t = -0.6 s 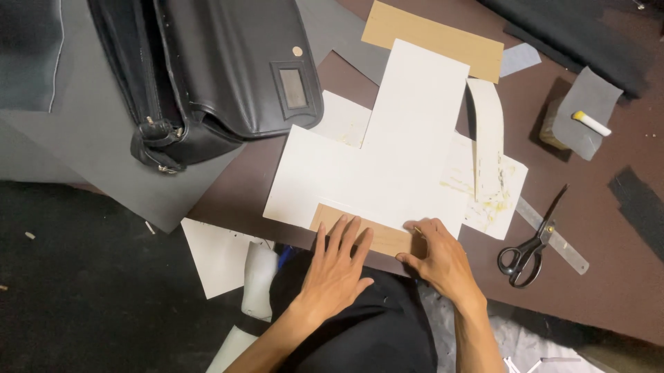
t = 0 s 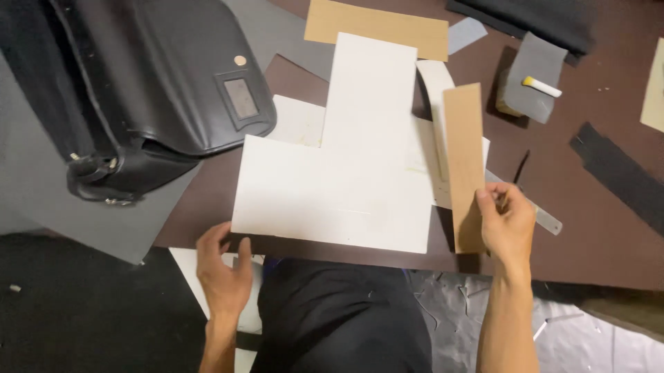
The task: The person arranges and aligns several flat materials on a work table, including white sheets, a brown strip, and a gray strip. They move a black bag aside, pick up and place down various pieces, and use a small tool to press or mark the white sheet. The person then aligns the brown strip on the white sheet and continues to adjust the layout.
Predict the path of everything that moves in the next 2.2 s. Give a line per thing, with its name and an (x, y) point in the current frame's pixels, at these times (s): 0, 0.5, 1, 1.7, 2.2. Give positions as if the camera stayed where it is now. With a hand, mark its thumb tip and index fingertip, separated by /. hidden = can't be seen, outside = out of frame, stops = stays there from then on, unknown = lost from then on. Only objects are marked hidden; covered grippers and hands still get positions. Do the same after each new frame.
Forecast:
brown cardboard strip: (466, 168) (560, 138) (585, 161) outside outside
small thin yellow marking tool: hidden hidden (597, 197) outside (579, 167)
left hand: (246, 241)/(232, 226) (250, 229)/(229, 212) (255, 230)/(234, 213) unknown
right hand: (480, 192)/(479, 191) (576, 170)/(579, 171) (592, 176)/(596, 177) outside (578, 169)/(572, 158)

